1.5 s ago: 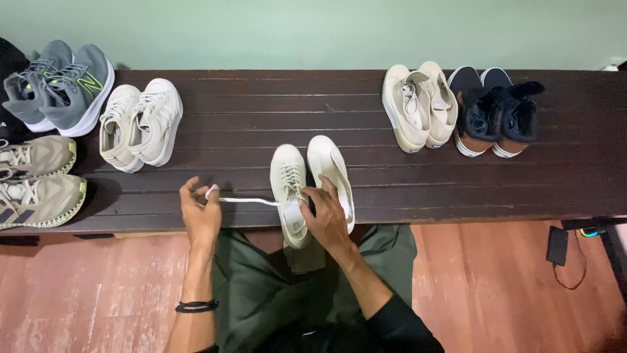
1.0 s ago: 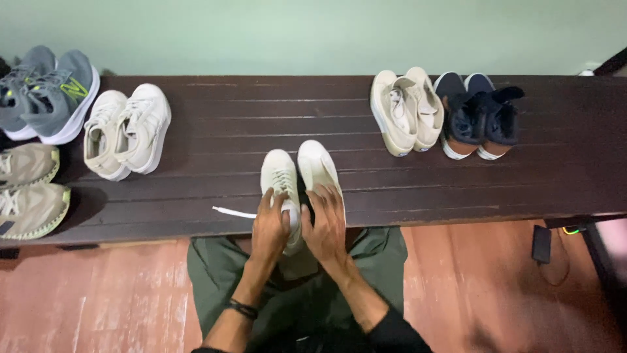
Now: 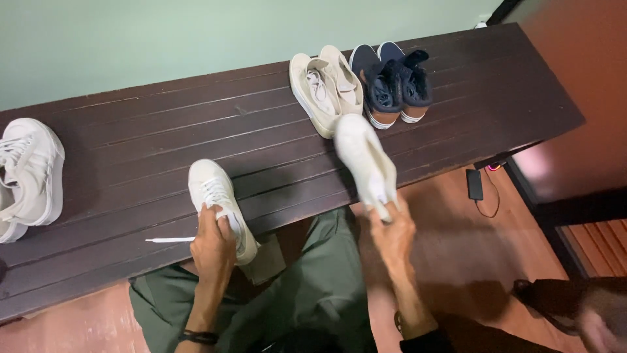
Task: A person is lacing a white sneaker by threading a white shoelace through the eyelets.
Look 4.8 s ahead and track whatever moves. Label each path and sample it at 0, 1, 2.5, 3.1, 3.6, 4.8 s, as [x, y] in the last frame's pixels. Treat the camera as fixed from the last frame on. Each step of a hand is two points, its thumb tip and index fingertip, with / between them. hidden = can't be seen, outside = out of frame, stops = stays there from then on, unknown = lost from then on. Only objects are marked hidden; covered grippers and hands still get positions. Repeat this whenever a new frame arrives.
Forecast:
white sneaker with lace: [220, 208] [222, 207] [224, 210] [230, 209] [230, 215] [231, 216]
white sneaker without lace: [367, 165] [434, 161] stops
white shoelace: [178, 239] [179, 239] [178, 240] [186, 240] [204, 207] [198, 229]
left hand: [220, 218]/[219, 209] [221, 219]/[219, 208] [223, 220]/[211, 203] [235, 222]/[218, 207] [209, 218]/[211, 214] [207, 235]/[217, 219]
right hand: [373, 211]/[381, 204] [432, 192]/[441, 193] [306, 201]/[311, 192] [245, 227]/[244, 196] [264, 210]/[259, 210] [267, 215]/[263, 213]

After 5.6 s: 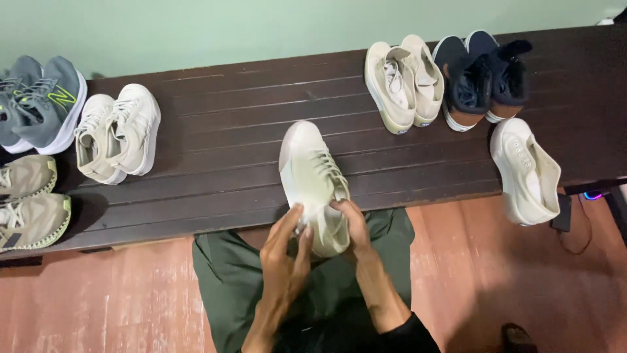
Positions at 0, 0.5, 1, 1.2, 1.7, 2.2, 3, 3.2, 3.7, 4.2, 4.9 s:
white sneaker with lace: [313, 188] [306, 209] [311, 208] [311, 207] [288, 215] [290, 215] [288, 215] [288, 216] [288, 216] [285, 215] [288, 193]
white shoelace: [329, 171] [326, 212] [334, 215] [334, 214] [311, 199] [312, 199] [311, 199] [310, 199] [309, 199] [305, 198] [295, 186]
left hand: [309, 232]/[301, 209] [254, 223]/[274, 210] [250, 223]/[256, 214] [252, 221]/[257, 214] [269, 231]/[282, 209] [272, 231]/[282, 207] [269, 226]/[282, 211] [268, 227]/[282, 212] [266, 225]/[280, 211] [265, 223]/[278, 211] [310, 239]/[257, 192]
right hand: [332, 200]/[323, 197] [333, 204]/[306, 204] [326, 203]/[282, 214] [326, 204]/[283, 214] [331, 205]/[291, 212] [378, 235]/[341, 238] [389, 258]/[355, 256] [388, 258]/[355, 255] [390, 262]/[360, 256] [323, 209]/[300, 204] [307, 224]/[308, 181]

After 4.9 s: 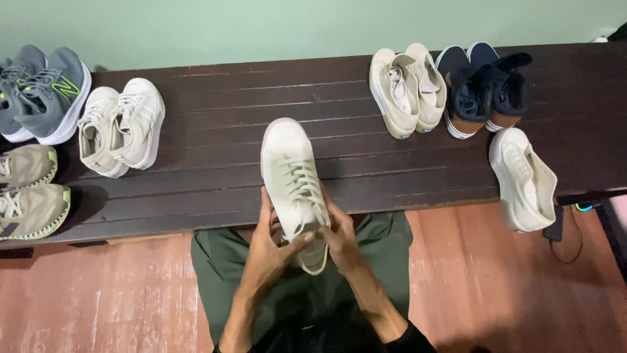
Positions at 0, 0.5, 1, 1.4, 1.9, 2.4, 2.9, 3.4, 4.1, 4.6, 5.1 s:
white sneaker with lace: [295, 191] [295, 193] [298, 196] [301, 200] [303, 206] [298, 215] [301, 205] [289, 200] [290, 182] [281, 185] [282, 185]
white shoelace: [303, 184] [296, 183] [300, 183] [303, 181] [297, 181] [284, 184] [270, 174] [263, 169] hidden hidden hidden
left hand: [316, 237]/[263, 190] [284, 226]/[267, 188] [295, 220]/[298, 214] [299, 200]/[301, 198] [290, 187]/[292, 185] [273, 181]/[279, 182] [263, 175]/[266, 173] [259, 166]/[261, 166] [264, 176]/[296, 182] [266, 181]/[283, 202] [265, 181]/[285, 201]
right hand: [313, 222]/[315, 180] [309, 229]/[314, 182] [312, 219]/[314, 183] [314, 216]/[315, 183] [310, 226]/[313, 190] [305, 211]/[308, 193] [317, 195]/[294, 199] [314, 200]/[289, 213] [283, 238]/[323, 186] [287, 238]/[318, 192] [286, 238]/[318, 192]

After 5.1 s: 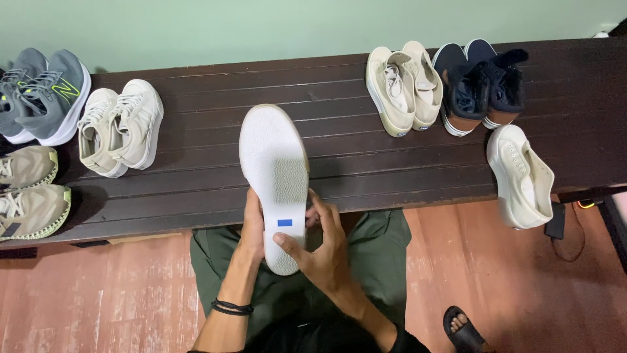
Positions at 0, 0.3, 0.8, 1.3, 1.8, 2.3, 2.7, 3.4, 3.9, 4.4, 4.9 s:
white sneaker with lace: [276, 186] [282, 182] [306, 185] [291, 180] [291, 174] [288, 174] [292, 176] [291, 179] stops
white shoelace: hidden hidden [296, 177] [289, 158] [290, 155] [287, 158] [290, 157] [289, 158] [288, 167] stops
left hand: [260, 182]/[280, 202] [251, 182]/[280, 177] [300, 209]/[281, 176] [281, 185]/[272, 166] [286, 187]/[277, 168] [283, 183]/[282, 162] [286, 177]/[287, 169] [285, 188]/[278, 163] [278, 192]/[271, 174] [275, 196]/[272, 176] [275, 199]/[275, 176]
right hand: [280, 239]/[311, 193] [288, 232]/[320, 187] [305, 197]/[304, 193] [291, 191]/[301, 174] [299, 183]/[304, 164] [296, 172]/[293, 166] [305, 183]/[306, 165] [329, 176]/[334, 184] [302, 189]/[304, 170] stops

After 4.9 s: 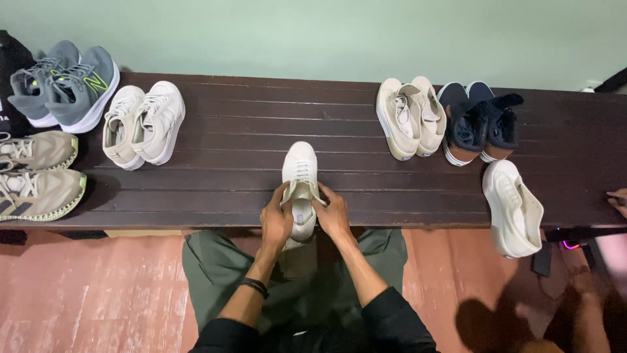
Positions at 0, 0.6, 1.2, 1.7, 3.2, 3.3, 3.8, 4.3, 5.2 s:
white shoelace: [302, 175] [300, 173] [302, 176] [297, 178] [293, 183] [293, 184] [302, 171] [297, 183] [299, 176]
left hand: [286, 204]/[288, 183] [288, 204]/[291, 185] [289, 204]/[291, 186] [289, 205]/[291, 187] [297, 204]/[289, 189] [298, 204]/[290, 188] [298, 208]/[289, 188] [301, 209]/[290, 188] [281, 181]/[285, 184]
right hand: [313, 197]/[316, 182] [309, 185]/[306, 162] [314, 164]/[309, 164] [295, 183]/[290, 179] [292, 186]/[286, 178] [291, 187]/[289, 183] [301, 160]/[305, 151] [296, 186]/[291, 186] [325, 182]/[321, 179]

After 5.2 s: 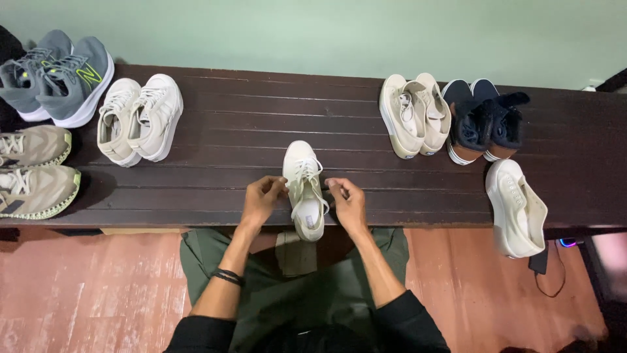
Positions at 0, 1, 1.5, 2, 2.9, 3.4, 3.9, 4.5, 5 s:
white shoelace: [303, 175] [303, 179] [293, 174] [291, 173] [276, 158] [297, 190] [265, 192] [304, 183] [306, 176]
left hand: [284, 180]/[288, 183] [290, 177]/[290, 175] [277, 167]/[278, 165] [286, 176]/[287, 176] [243, 155]/[245, 155] [284, 197]/[286, 191] [201, 190]/[204, 187] [289, 213]/[275, 202] [289, 200]/[284, 186]
right hand: [330, 182]/[325, 179] [317, 202]/[317, 193] [317, 203]/[317, 194] [317, 202]/[317, 194] [323, 201]/[325, 191] [325, 201]/[325, 191] [321, 203]/[326, 205] [318, 205]/[326, 199] [317, 206]/[318, 204]

